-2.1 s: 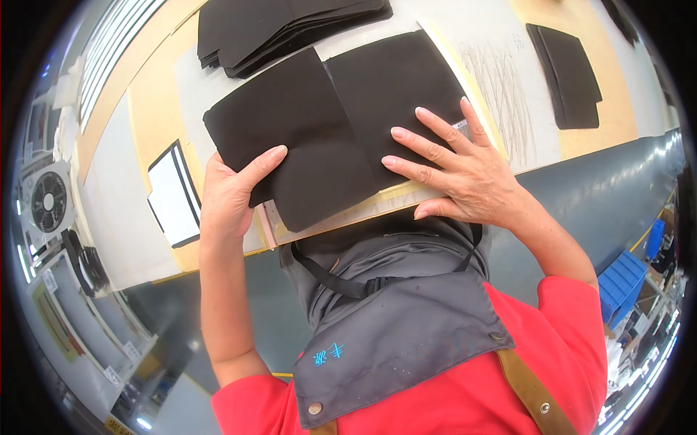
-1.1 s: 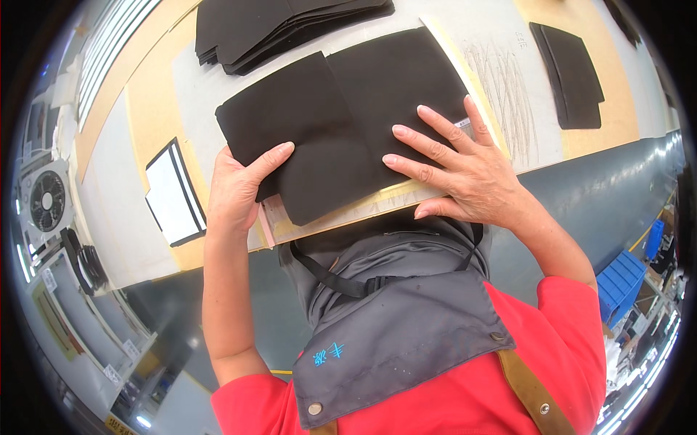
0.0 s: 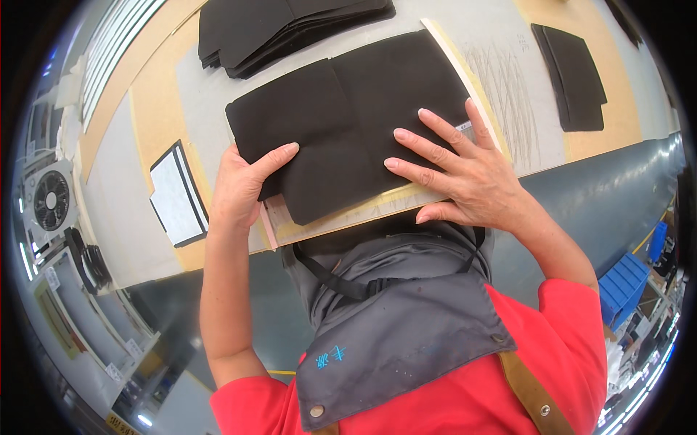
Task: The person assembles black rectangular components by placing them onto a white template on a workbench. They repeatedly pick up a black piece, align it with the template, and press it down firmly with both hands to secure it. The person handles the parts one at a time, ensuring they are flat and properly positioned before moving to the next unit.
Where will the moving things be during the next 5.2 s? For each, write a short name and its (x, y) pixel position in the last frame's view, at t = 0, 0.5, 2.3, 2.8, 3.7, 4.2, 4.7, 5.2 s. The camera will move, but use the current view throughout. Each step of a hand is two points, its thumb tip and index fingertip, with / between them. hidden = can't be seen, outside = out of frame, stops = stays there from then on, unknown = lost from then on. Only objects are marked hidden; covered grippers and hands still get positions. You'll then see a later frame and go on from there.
left hand: (295, 146)/(283, 128) (296, 147)/(283, 129) (288, 146)/(280, 130) (286, 145)/(280, 130) (296, 143)/(287, 129) (302, 141)/(294, 130) (306, 138)/(297, 124) (281, 161)/(271, 136)
right hand: (417, 227)/(392, 165) (417, 226)/(392, 166) (414, 225)/(389, 164) (411, 224)/(388, 166) (419, 224)/(396, 161) (418, 229)/(393, 157) (387, 231)/(355, 160) unknown

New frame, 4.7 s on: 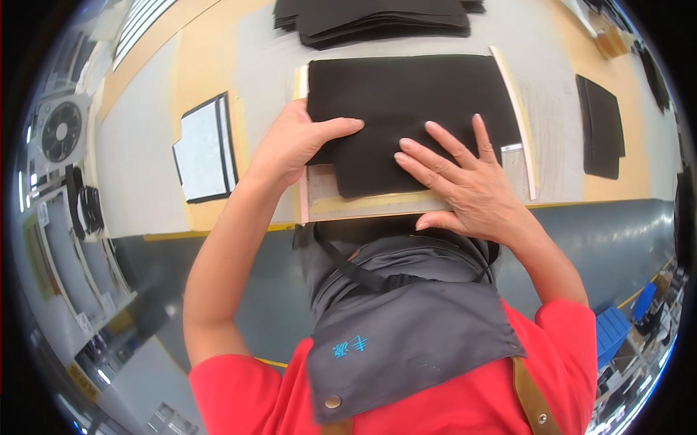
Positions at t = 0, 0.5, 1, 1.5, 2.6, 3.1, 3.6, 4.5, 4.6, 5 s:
left hand: (361, 123)/(350, 109) (329, 139)/(320, 114) (328, 133)/(313, 115) (328, 134)/(314, 114) (321, 139)/(300, 109) (405, 127)/(418, 104) (413, 122)/(422, 105) (401, 145)/(394, 108) (394, 136)/(385, 99) (385, 126)/(358, 84)

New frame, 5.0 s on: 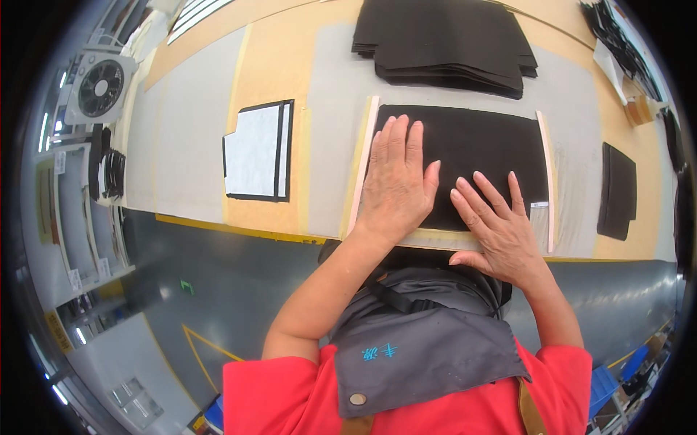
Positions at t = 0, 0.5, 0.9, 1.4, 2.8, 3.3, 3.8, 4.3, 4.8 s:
left hand: (432, 166)/(417, 123) (455, 169)/(467, 141) (451, 167)/(469, 136) (453, 172)/(458, 135) (445, 160)/(417, 110) (457, 191)/(444, 136) (454, 219)/(454, 158) (447, 232)/(457, 180) (461, 239)/(469, 184)
right hand: (448, 264)/(454, 192) (446, 249)/(464, 178) (445, 247)/(462, 177) (449, 244)/(465, 177) (456, 239)/(469, 172) (478, 244)/(472, 204) (467, 234)/(467, 186) (460, 176)/(459, 120) (464, 172)/(456, 120)

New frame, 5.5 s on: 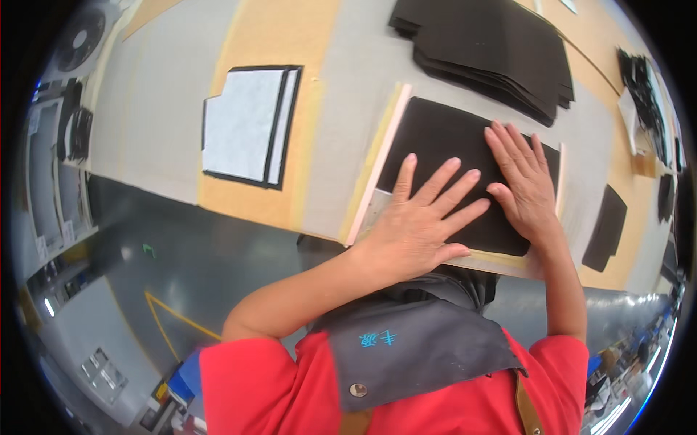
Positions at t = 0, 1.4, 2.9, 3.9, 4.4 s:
left hand: (460, 254)/(486, 204) (440, 189)/(449, 131) (432, 257)/(464, 228) (479, 168)/(469, 114) (478, 166)/(467, 108)
right hand: (483, 187)/(488, 132) (479, 189)/(489, 142) (477, 152)/(489, 110) (552, 147)/(556, 143) (556, 147)/(563, 143)

